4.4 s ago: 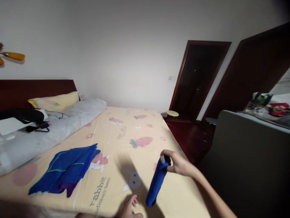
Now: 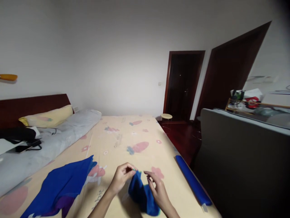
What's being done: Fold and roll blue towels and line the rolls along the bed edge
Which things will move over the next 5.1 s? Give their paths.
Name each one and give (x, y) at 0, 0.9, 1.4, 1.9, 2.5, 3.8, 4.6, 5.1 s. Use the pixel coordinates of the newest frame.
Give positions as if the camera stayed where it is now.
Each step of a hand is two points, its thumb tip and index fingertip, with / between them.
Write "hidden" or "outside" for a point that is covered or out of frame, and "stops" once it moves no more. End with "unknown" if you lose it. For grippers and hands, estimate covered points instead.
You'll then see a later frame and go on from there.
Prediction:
blue towel with green trim: (142, 195) (144, 196) (147, 189) (141, 188) (135, 188) (139, 165) (141, 183) (142, 185)
left hand: (136, 171)/(135, 171) (137, 177)/(134, 180) (131, 184)/(128, 180) (106, 163)/(104, 164) (90, 159)/(89, 158) (99, 180)/(97, 181) outside/(93, 217) outside
right hand: (148, 178)/(144, 173) (148, 179)/(148, 182) (161, 168)/(161, 167) (168, 169)/(163, 159) (186, 165)/(185, 168) (185, 181)/(182, 178) (198, 213)/(197, 217) outside/(197, 217)

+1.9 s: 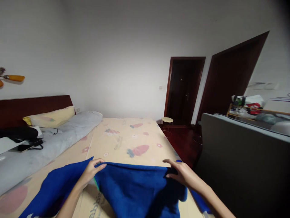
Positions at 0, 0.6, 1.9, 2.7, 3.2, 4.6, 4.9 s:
blue towel with green trim: (140, 193) (134, 192) (139, 169) (141, 187) (141, 190) (140, 192) (140, 192)
left hand: (107, 164)/(105, 166) (92, 159)/(91, 159) (99, 181)/(96, 183) outside outside (132, 207)/(136, 193) (112, 209)/(116, 195)
right hand: (168, 173)/(164, 163) (186, 170)/(185, 173) (186, 187)/(182, 184) outside outside (149, 207)/(142, 195) (174, 210)/(167, 198)

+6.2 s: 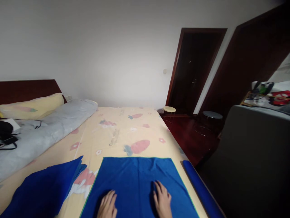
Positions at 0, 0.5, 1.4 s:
left hand: (112, 206)/(118, 194) (116, 170)/(115, 162) (114, 163)/(112, 156)
right hand: (155, 191)/(154, 183) (158, 169)/(159, 163) (163, 165)/(166, 158)

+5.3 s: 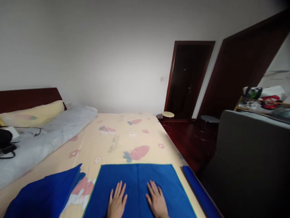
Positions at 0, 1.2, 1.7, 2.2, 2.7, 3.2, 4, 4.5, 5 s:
blue towel with green trim: (138, 197) (139, 192) (141, 188) (143, 185) (132, 185) (127, 206) (131, 195) (133, 170) (133, 200)
left hand: (125, 196)/(125, 184) (137, 170)/(139, 165) (138, 165)/(139, 163) (122, 145)/(121, 148) (92, 163)/(91, 162) (79, 174)/(79, 172) (88, 171)/(88, 170) (97, 152)/(98, 151) unknown

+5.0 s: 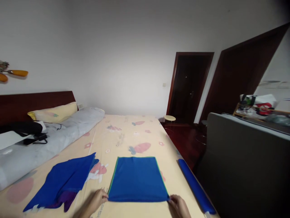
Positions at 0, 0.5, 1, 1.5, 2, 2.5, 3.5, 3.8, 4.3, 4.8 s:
blue towel with green trim: (137, 179) (138, 188) stops
right hand: (169, 198)/(170, 202) (176, 216)/outside outside/(169, 217) (153, 215)/(151, 201) outside/(169, 216) (173, 208)/(171, 209) (173, 204)/(172, 205) (174, 207)/(173, 204) (175, 213)/(171, 208) (159, 209)/(158, 204)

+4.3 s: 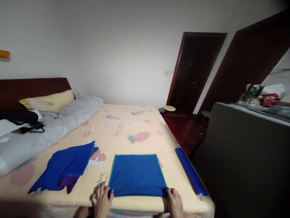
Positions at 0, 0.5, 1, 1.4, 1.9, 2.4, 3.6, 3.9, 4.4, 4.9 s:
blue towel with green trim: (137, 175) (137, 175) (137, 176) (137, 176) (137, 175) (136, 176) (136, 176) (136, 176) (137, 176) (136, 182)
left hand: (108, 193)/(109, 189) (124, 192)/(128, 187) (121, 193)/(123, 185) (108, 192)/(111, 189) (132, 193)/(135, 187) (105, 198)/(112, 191) (114, 187)/(118, 183) (129, 196)/(134, 186) (107, 195)/(113, 187) (106, 190)/(110, 190)
right hand: (170, 194)/(166, 189) (156, 191)/(155, 186) (152, 193)/(149, 191) (165, 193)/(163, 190) (143, 193)/(139, 192) (169, 199)/(164, 190) (160, 188)/(156, 183) (144, 196)/(138, 188) (169, 196)/(162, 188) (168, 189)/(166, 188)

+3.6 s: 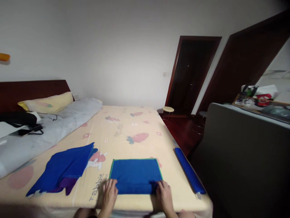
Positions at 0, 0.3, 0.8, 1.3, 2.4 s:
left hand: (113, 188)/(118, 183) (128, 197)/(133, 187) (106, 196)/(112, 188) (106, 190)/(109, 190) (110, 194)/(115, 189)
right hand: (159, 188)/(155, 183) (143, 197)/(138, 189) (168, 196)/(161, 188) (167, 189)/(165, 188) (162, 190)/(160, 187)

